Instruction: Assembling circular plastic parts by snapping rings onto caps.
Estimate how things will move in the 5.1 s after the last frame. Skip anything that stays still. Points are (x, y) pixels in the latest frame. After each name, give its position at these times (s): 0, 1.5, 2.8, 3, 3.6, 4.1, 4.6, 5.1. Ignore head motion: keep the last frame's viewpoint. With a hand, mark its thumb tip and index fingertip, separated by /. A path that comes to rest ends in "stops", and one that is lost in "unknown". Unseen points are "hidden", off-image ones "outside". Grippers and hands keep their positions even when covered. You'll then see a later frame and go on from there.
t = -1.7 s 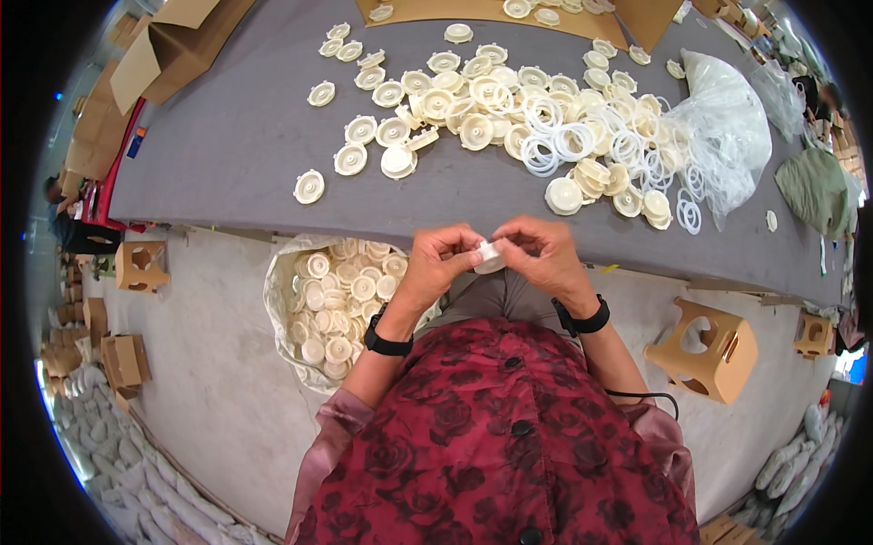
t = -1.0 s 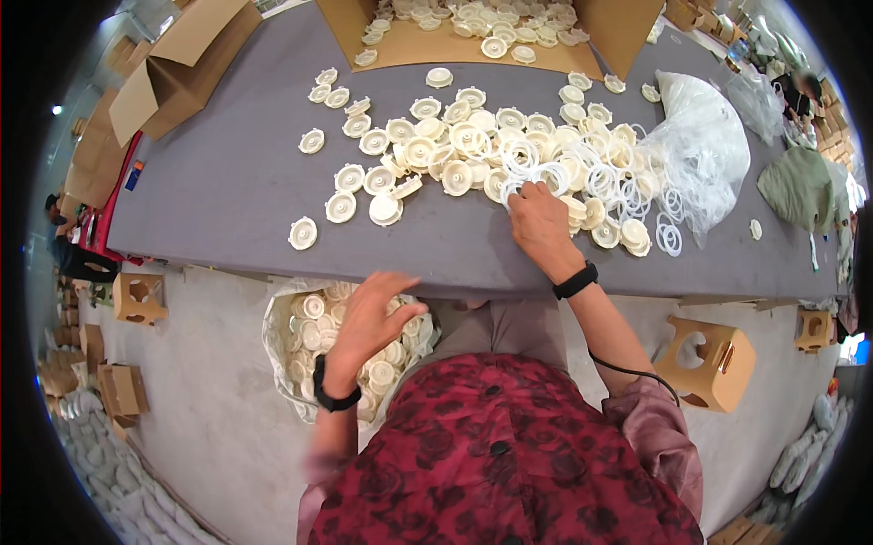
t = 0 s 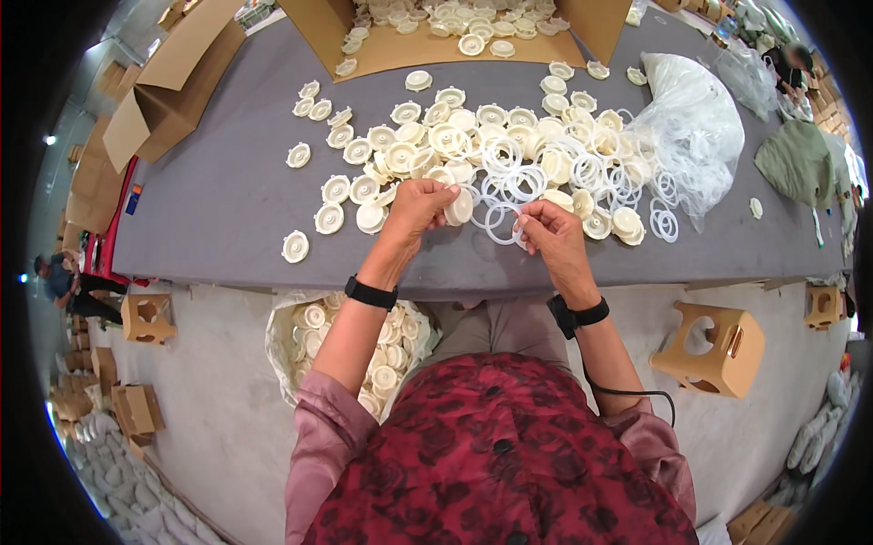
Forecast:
cream plastic cap: (458, 206) (468, 240) (475, 251) (469, 254) (466, 286) (479, 266) (504, 295) hidden
translucent white ring: (520, 229) (469, 240) (475, 251) (470, 253) (466, 284) (479, 266) (501, 293) hidden
left hand: (458, 193)/(453, 206) (448, 243)/(461, 236) (466, 267)/(461, 241) (453, 266)/(452, 243) (446, 280)/(457, 266) (463, 271)/(469, 252) (493, 296)/(496, 289) (395, 344)/(384, 318)
right hand: (522, 216)/(517, 217) (481, 259)/(475, 247) (498, 258)/(492, 250) (491, 266)/(488, 251) (492, 276)/(484, 263) (506, 261)/(500, 252) (515, 279)/(511, 278) (489, 249)/(488, 241)

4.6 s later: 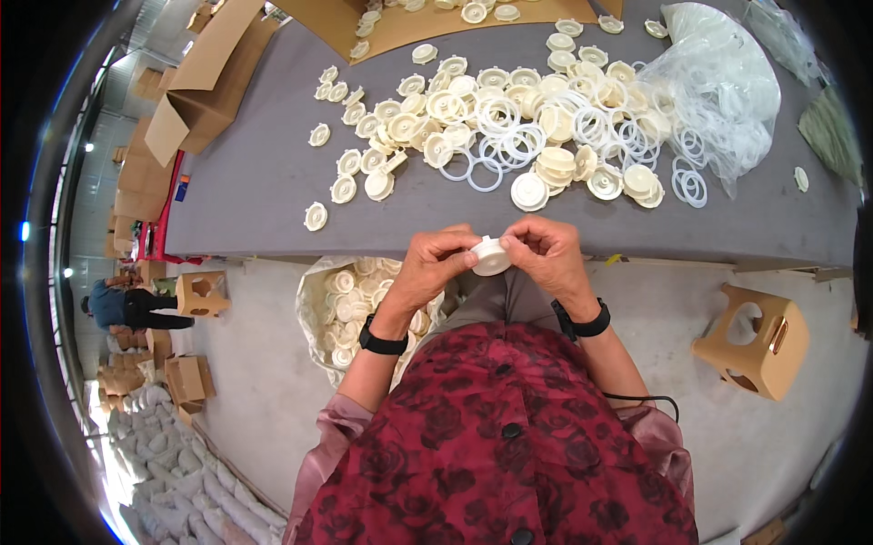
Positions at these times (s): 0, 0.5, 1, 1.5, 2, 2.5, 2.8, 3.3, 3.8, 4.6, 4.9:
cream plastic cap: (436, 150) (436, 150) (436, 151) (446, 148) (435, 147) (465, 201) (459, 210) (458, 217) (461, 229) (458, 217) (462, 215)
translucent white ring: (484, 173) (486, 173) (517, 179) (516, 187) (520, 196) (482, 179) (479, 191) (468, 218) (469, 227) (464, 217) (467, 215)
left hand: (479, 257)/(486, 251) (397, 305)/(389, 280) (436, 171)/(439, 160) (447, 173)/(437, 166) (445, 166)/(437, 166) (466, 210)/(468, 205) (462, 220)/(465, 211) (444, 221)/(459, 215) (453, 234)/(459, 232) (455, 228)/(463, 215) (461, 231)/(465, 215)
right hand: (504, 241)/(503, 240) (488, 212)/(487, 203) (514, 179)/(511, 171) (511, 174)/(510, 169) (515, 179)/(515, 172) (497, 189)/(495, 177) (497, 199)/(496, 189) (487, 209)/(485, 206) (488, 212)/(488, 212) (484, 224)/(478, 207) (481, 225)/(479, 203)

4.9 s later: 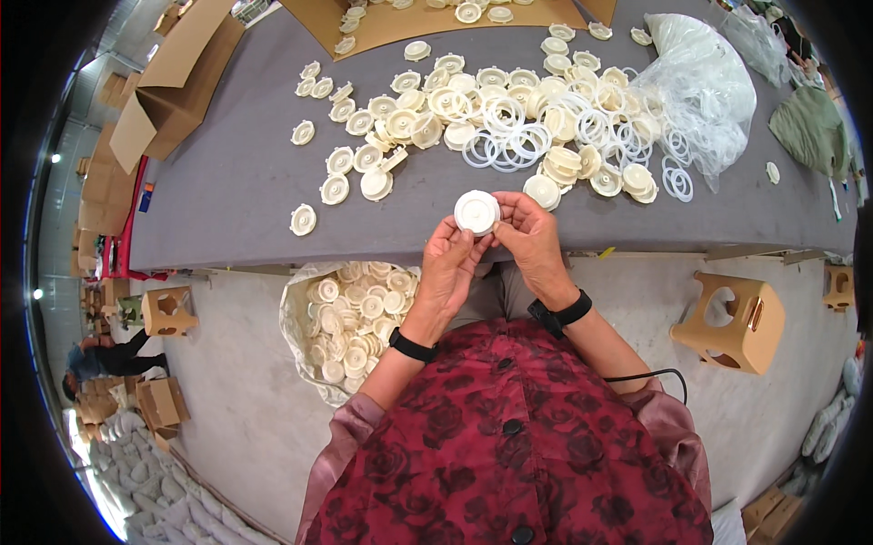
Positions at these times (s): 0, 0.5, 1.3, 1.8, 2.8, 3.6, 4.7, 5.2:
cream plastic cap: (476, 213) (476, 208) (481, 239) (482, 231) (475, 243) (474, 272) hidden hidden
cream plastic cap: (375, 184) (375, 184) (375, 184) (375, 184) (375, 184) (375, 184) (400, 196) (462, 215)
translucent white ring: (476, 213) (476, 208) (481, 238) (482, 230) (475, 241) hidden hidden hidden
translucent white ring: hidden hidden hidden hidden hidden hidden (482, 177) (481, 198)
left hand: (470, 230)/(470, 213) (471, 228)/(469, 212) (461, 245)/(468, 233) (469, 227)/(474, 214) (465, 226)/(471, 214) (471, 269)/(470, 267) (408, 208)/(387, 184) (464, 230)/(456, 200)
right hand: (493, 223)/(488, 201) (489, 228)/(491, 197) (501, 225)/(492, 211) (502, 227)/(491, 217) (496, 233)/(485, 219) (476, 254)/(475, 246) (495, 168)/(492, 169) (495, 188)/(492, 188)

